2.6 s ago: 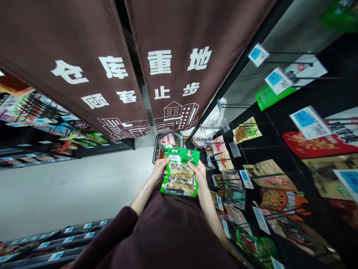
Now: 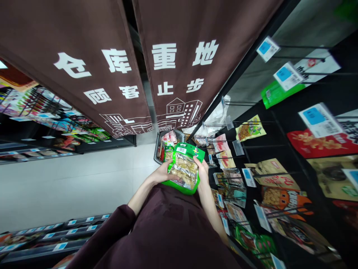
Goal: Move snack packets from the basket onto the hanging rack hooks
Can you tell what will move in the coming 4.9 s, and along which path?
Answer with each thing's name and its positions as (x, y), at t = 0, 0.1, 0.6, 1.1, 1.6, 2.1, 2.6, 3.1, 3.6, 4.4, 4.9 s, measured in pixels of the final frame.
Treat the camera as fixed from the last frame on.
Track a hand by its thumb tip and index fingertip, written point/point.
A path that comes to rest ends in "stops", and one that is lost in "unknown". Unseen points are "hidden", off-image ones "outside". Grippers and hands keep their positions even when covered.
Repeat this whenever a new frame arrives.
green chicken-feet snack packet: (184, 168) (185, 166) (181, 149) (184, 148) (181, 148) (180, 149) (181, 149) (181, 150) (182, 149) (183, 149) (185, 146)
left hand: (181, 180)/(181, 162) (181, 178)/(181, 161) (179, 162)/(176, 159) (182, 163)/(179, 157) stops
right hand: (194, 157)/(194, 153) (195, 156)/(194, 154) (186, 163)/(187, 156) (188, 162)/(190, 155) (186, 163)/(188, 155) (185, 164)/(187, 156) (186, 165)/(187, 156) (186, 164)/(188, 156) (188, 161)/(190, 155) (189, 161)/(190, 156) (190, 160)/(192, 153)

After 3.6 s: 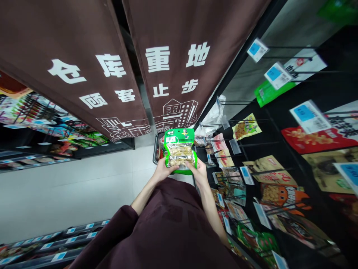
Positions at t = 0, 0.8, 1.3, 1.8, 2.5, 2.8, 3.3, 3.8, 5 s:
green chicken-feet snack packet: (180, 150) (180, 150) (182, 147) (184, 147) (186, 148) (187, 149) (189, 149) (190, 149) (186, 150)
left hand: (181, 166)/(177, 158) (180, 166)/(176, 158) (179, 163)/(177, 156) (180, 162)/(169, 146) (181, 162)/(171, 146) (181, 162)/(171, 146) (182, 163)/(174, 147) (183, 164)/(175, 149) (183, 161)/(174, 151)
right hand: (186, 162)/(187, 156) (187, 162)/(188, 157) (188, 161)/(190, 154) (190, 159)/(192, 153) (191, 160)/(193, 154) (192, 161)/(194, 154) (193, 162)/(196, 157) (195, 163)/(197, 157) (192, 169)/(196, 158)

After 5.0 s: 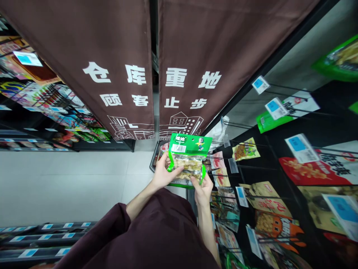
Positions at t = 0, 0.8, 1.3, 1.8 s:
green chicken-feet snack packet: (188, 158) (189, 158) (161, 155) (177, 170)
left hand: (184, 167)/(178, 156) (185, 162)/(180, 152) (168, 160)/(174, 165) (172, 160)/(176, 170)
right hand: (191, 177)/(196, 168) (193, 174)/(197, 167) (187, 171)/(184, 167) (190, 164)/(195, 161)

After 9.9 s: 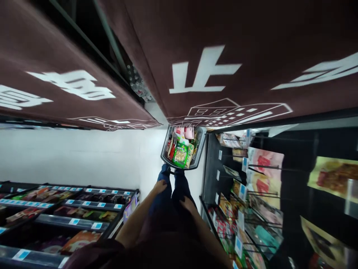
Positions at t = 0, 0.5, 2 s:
left hand: (169, 184)/(167, 184) (170, 157)/(168, 158) (149, 193)/(152, 193)
right hand: (182, 200)/(183, 197) (174, 204)/(180, 194) unknown

